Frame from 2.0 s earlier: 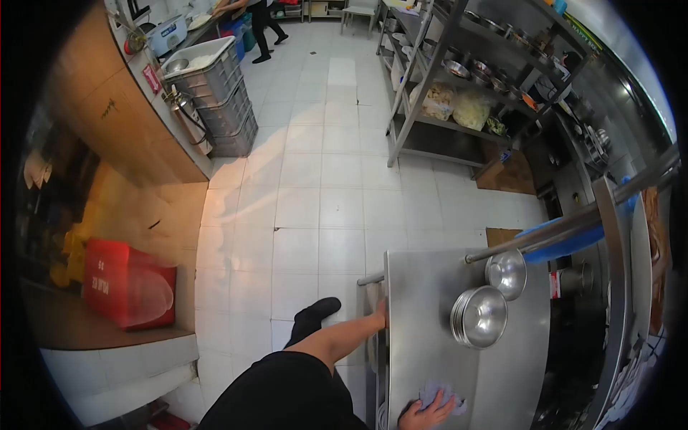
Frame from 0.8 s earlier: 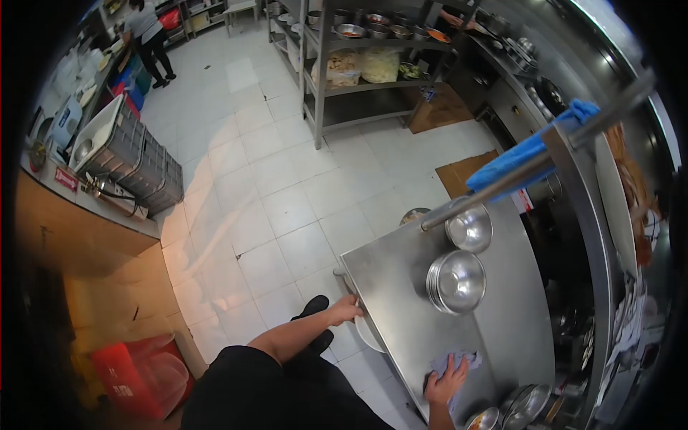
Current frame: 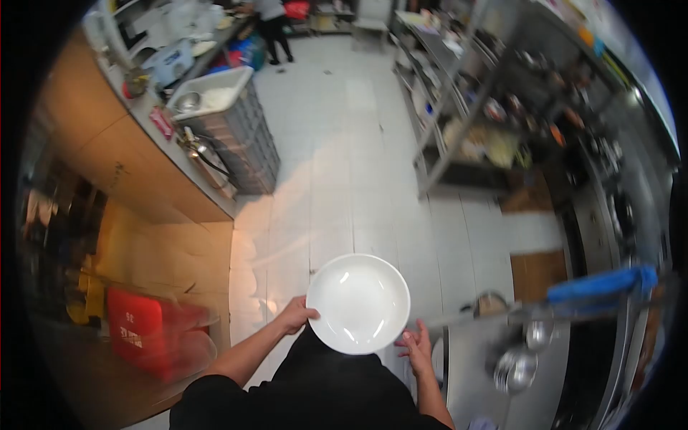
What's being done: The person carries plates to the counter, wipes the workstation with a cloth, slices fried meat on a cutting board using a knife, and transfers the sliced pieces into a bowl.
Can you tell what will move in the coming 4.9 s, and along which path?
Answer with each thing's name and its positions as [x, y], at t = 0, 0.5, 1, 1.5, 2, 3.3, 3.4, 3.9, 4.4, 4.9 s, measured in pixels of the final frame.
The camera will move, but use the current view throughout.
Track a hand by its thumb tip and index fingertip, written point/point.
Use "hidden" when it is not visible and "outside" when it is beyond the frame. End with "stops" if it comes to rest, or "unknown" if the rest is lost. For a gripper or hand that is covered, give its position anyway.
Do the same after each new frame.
white round plate: [358, 303] [294, 147] [291, 54] [289, 36] [285, 18] [244, 7] [242, 7] [237, 7] [234, 9] [230, 14]
white round plate: hidden hidden hidden hidden hidden [238, 26] [234, 25] [226, 29] [222, 32] [218, 30]
left hand: [319, 313]/[325, 299] [275, 183]/[282, 171] [271, 90]/[274, 89] [277, 64]/[279, 65] [279, 33]/[280, 39] [232, 28]/[236, 31] [229, 27]/[233, 30] [218, 31]/[219, 34] stops
right hand: [409, 332]/[414, 321] [350, 188]/[346, 178] [328, 87]/[323, 88] [322, 58]/[320, 60] [315, 35]/[316, 39] [259, 13]/[257, 16] [257, 12]/[255, 15] [249, 14]/[248, 16] [241, 18]/[242, 17] [234, 23]/[237, 24]

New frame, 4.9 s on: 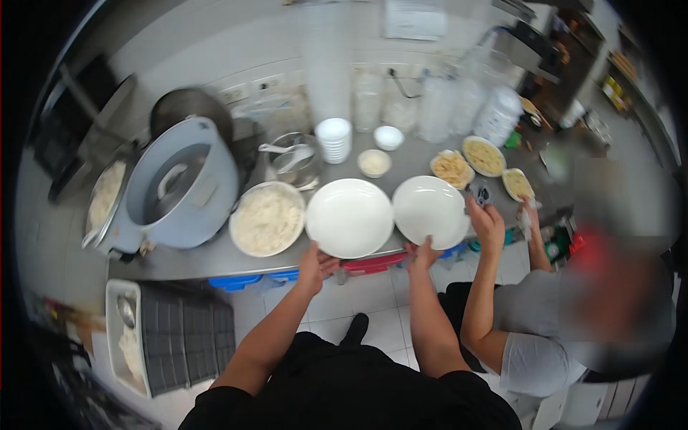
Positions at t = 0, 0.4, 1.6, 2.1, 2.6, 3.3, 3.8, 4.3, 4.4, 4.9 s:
white round plate: [431, 212] [422, 224] hidden hidden hidden hidden hidden hidden hidden hidden
left hand: [314, 242]/[322, 245] [254, 407]/[251, 404] outside outside [117, 423]/[119, 424] [127, 428]/[131, 429] outside stops
right hand: [427, 234]/[436, 236] [333, 314]/[339, 303] [167, 426]/[169, 424] [141, 397]/[143, 394] [126, 382]/[129, 382] [91, 364]/[92, 364] [101, 392]/[103, 390] [99, 395]/[101, 392] [98, 397]/[100, 394] unknown

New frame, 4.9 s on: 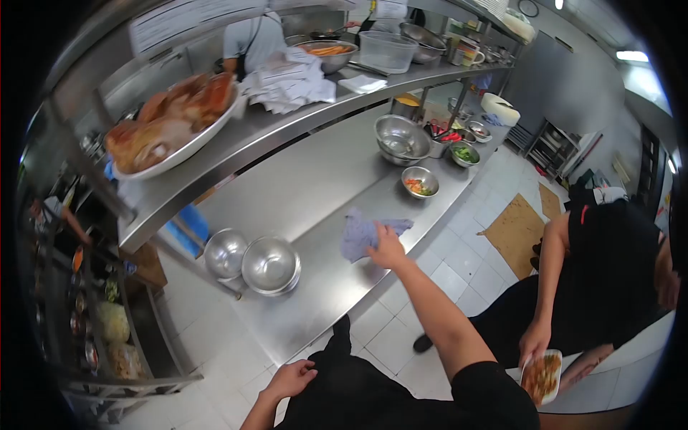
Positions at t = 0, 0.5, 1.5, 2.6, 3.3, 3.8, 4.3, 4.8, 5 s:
lavender cleaning cloth: [369, 233] [332, 251] [407, 241] [490, 131] hidden hidden [457, 112] [414, 108] [396, 108]
perforated steel colander: hidden [460, 109] [460, 109] [460, 109] [453, 120] [464, 113] [479, 107] [500, 141] [505, 150]
left hand: [316, 372]/[311, 365] [342, 225]/[342, 224] [432, 230]/[422, 226] [477, 109]/[467, 112] [454, 124]/[450, 126] [460, 113]/[454, 113] [486, 115]/[479, 116] [513, 145]/[506, 151] [517, 153]/[511, 159]
right hand: [368, 245]/[377, 219] [379, 244]/[378, 232] [488, 238]/[482, 239] [492, 116]/[495, 122] [451, 91]/[455, 89] [443, 100]/[439, 100] [462, 93]/[459, 95] [416, 97]/[413, 94] [406, 101]/[399, 95]

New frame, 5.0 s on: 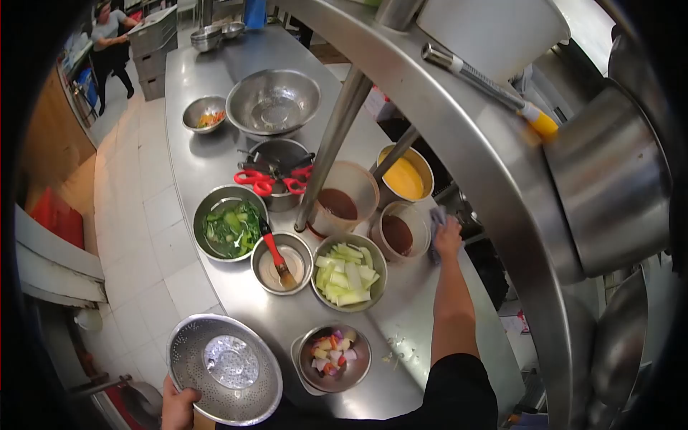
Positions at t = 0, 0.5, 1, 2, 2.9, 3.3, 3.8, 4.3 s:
lavender cleaning cloth: [435, 231] [392, 318] [400, 301] [472, 339] [419, 292] [412, 336] [400, 391] [415, 398]
perforated steel colander: [225, 370] [254, 364] [283, 367] [330, 389] [305, 394] [397, 367] [438, 313] [442, 312]
left hand: [197, 392]/[193, 364] [213, 387]/[215, 352] [236, 389]/[239, 356] [280, 411]/[279, 377] [258, 419]/[257, 385] [351, 390]/[351, 361] [428, 324]/[425, 321] outside
right hand: [440, 225]/[452, 216] [395, 325]/[387, 307] [391, 325]/[389, 309] [491, 341]/[492, 335] [408, 292]/[411, 279] [418, 370]/[414, 363] [397, 396]/[393, 384] [396, 409]/[414, 396]

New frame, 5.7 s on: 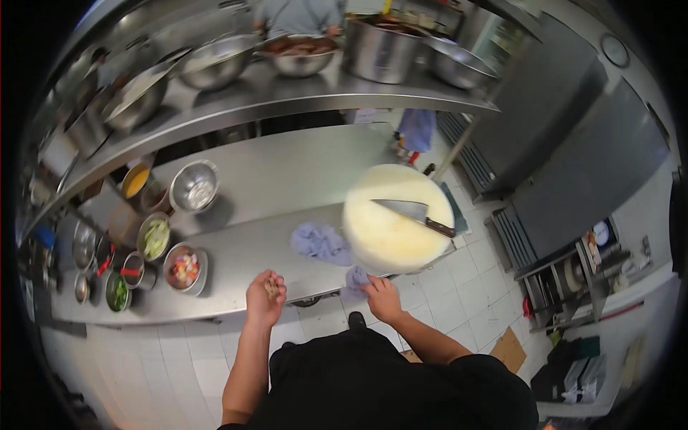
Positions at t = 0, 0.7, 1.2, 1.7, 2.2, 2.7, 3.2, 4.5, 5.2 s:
lavender cleaning cloth: [357, 281] [473, 283] [322, 210] [361, 180] [384, 162] [398, 152] [327, 175] [300, 264] [350, 279]
blue cleaning cloth: [321, 243] [321, 243] [321, 243] [321, 243] [321, 243] [321, 243] [321, 243] [454, 294] [458, 209]
chef's knife with dark handle: [415, 214] [415, 214] [412, 209] [431, 241] [464, 279] [455, 276] [449, 242] [413, 200] [413, 200]
left hand: [267, 267]/[271, 274] [485, 227]/[483, 189] [293, 205]/[291, 205] [339, 164]/[333, 165] [344, 142]/[331, 138] [389, 158]/[390, 148] [309, 199]/[307, 183] [284, 283]/[271, 270] [328, 285]/[318, 275]
right hand: [370, 293]/[363, 283] [466, 295]/[466, 286] [446, 222]/[448, 203] [449, 255]/[453, 245] [465, 289]/[469, 283] [454, 286]/[456, 280] [460, 250]/[463, 237] [461, 285]/[458, 285] [467, 200]/[470, 195]

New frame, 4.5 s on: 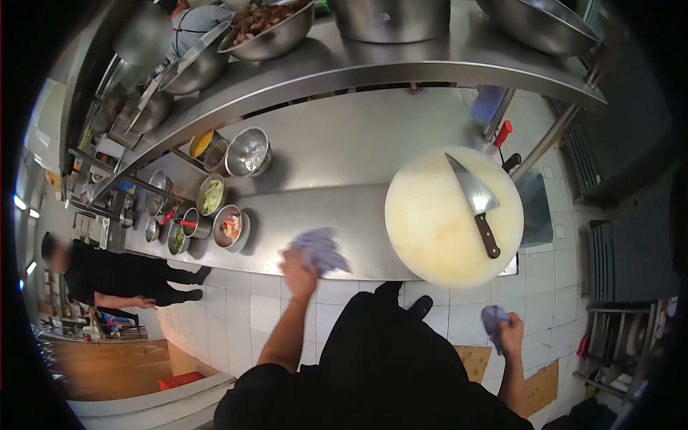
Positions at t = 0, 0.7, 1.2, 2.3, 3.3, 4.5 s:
lavender cleaning cloth: [319, 250] [351, 275] [383, 258] [221, 237] [222, 229] [221, 236]
blue cleaning cloth: [495, 325] [541, 222] [487, 304] [320, 216] [332, 197] hidden
left hand: [312, 260]/[302, 245] [349, 276]/[344, 262] [374, 284]/[382, 270] [232, 243]/[224, 238] [225, 237]/[219, 227] unknown
right hand: [502, 321]/[500, 319] [549, 216]/[555, 210] [484, 302]/[485, 290] [293, 221]/[305, 198] [312, 200]/[316, 184] unknown

